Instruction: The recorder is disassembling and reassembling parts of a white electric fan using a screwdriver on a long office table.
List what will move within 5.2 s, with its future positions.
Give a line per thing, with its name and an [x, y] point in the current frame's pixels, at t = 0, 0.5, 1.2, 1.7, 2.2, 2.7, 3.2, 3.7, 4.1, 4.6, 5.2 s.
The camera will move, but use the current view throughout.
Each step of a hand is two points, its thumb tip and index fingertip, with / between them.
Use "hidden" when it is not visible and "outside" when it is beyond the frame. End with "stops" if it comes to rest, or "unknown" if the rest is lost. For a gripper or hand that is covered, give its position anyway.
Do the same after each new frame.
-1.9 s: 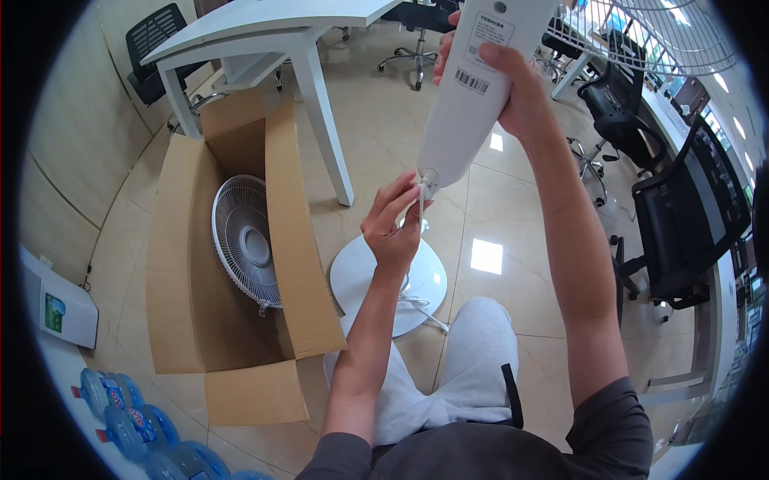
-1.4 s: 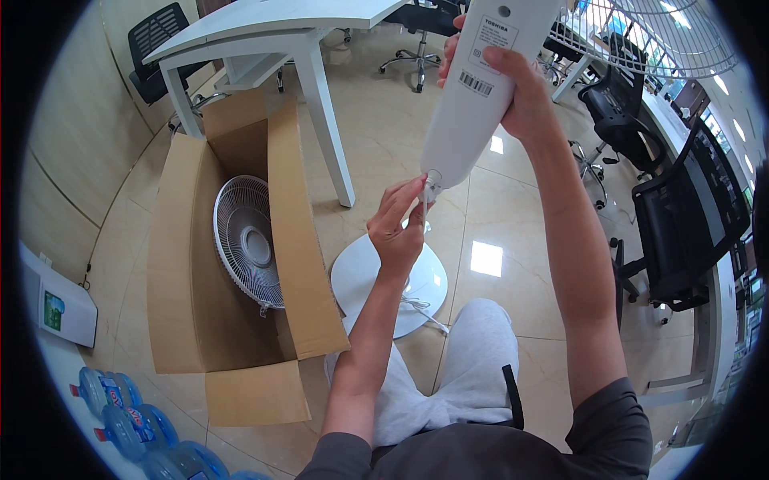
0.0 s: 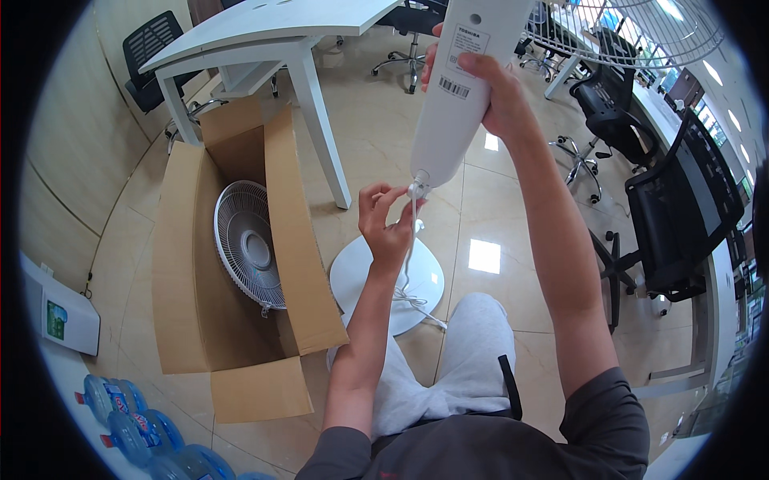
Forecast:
white pedestal fan: [442, 130] [444, 133] [444, 135] [444, 138] [447, 139] [445, 139] [445, 139] [445, 139] [446, 140] [445, 139] [448, 148]
left hand: [418, 203]/[402, 177] [429, 202]/[415, 179] [416, 196]/[410, 177] [413, 201]/[407, 177] [417, 196]/[407, 174] [414, 200]/[406, 177] [413, 199]/[403, 175] [421, 201]/[414, 176] [416, 200]/[407, 177] [420, 200]/[414, 180] [409, 202]/[409, 192]
right hand: [463, 62]/[437, 35] [460, 66]/[435, 40] [458, 64]/[434, 42] [458, 69]/[435, 43] [459, 71]/[437, 46] [458, 72]/[436, 45] [460, 74]/[436, 46] [459, 73]/[434, 46] [462, 74]/[437, 46] [458, 74]/[434, 46] [455, 87]/[434, 54]

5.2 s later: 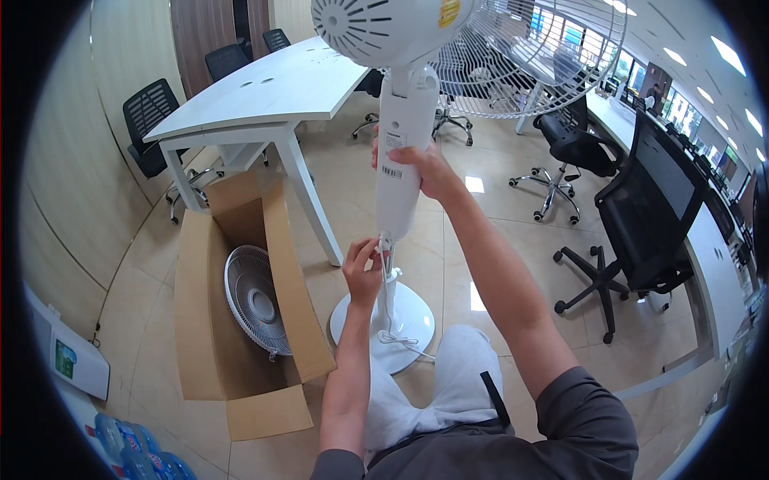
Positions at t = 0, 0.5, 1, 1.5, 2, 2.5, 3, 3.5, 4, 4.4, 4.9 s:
left hand: [381, 250]/[379, 241] [387, 239]/[378, 234] [388, 231]/[399, 245] [387, 233]/[387, 247] [386, 235]/[380, 247] [385, 238]/[380, 253] [384, 238]/[379, 251] [380, 248]/[376, 244] [375, 246]/[379, 261] [382, 240]/[388, 253] [372, 237]/[385, 254]
right hand: [392, 156]/[377, 130] [395, 140]/[377, 121] [393, 139]/[377, 121] [391, 139]/[377, 132] [390, 140]/[378, 129] [390, 151]/[375, 131] [389, 148]/[377, 136] [386, 158]/[373, 142] [375, 160]/[366, 143] [389, 146]/[372, 127] [379, 153]/[370, 135]

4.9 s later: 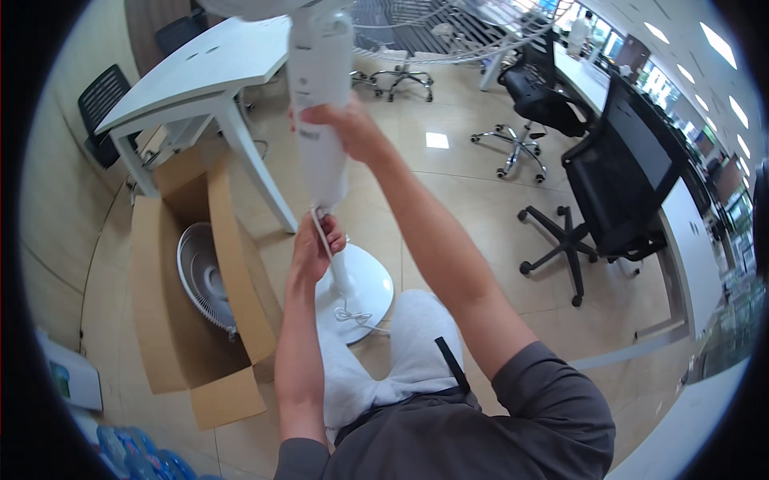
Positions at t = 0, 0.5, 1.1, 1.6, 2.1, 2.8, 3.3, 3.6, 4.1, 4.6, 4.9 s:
right hand: [308, 116]/[301, 98] [310, 111]/[300, 97] [320, 102]/[308, 97] [317, 106]/[302, 87] [294, 123]/[290, 110] [300, 114]/[294, 101] [307, 116]/[301, 101] [308, 113]/[301, 99] [313, 107]/[306, 94] [312, 100]/[300, 93] [312, 100]/[300, 93]

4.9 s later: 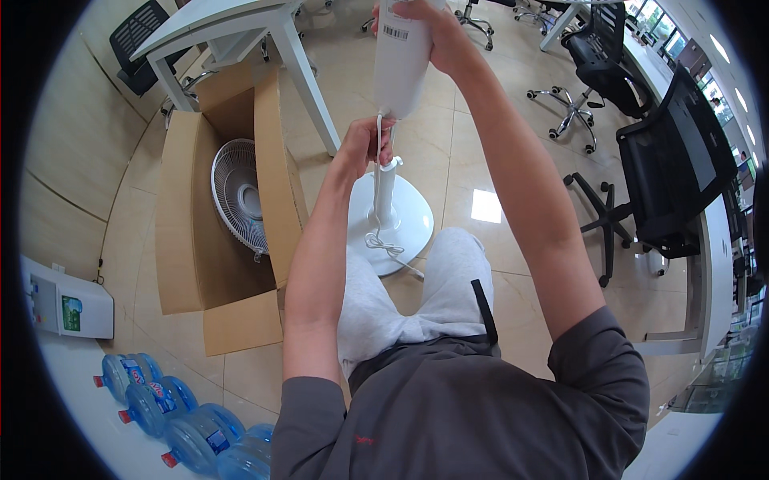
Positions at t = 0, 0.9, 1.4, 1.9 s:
left hand: [389, 119]/[380, 137] [390, 126]/[383, 149] [393, 133]/[396, 139] [377, 129]/[378, 127]
right hand: [398, 10]/[380, 5] [394, 14]/[378, 8] [391, 17]/[375, 6] [383, 25]/[374, 17]

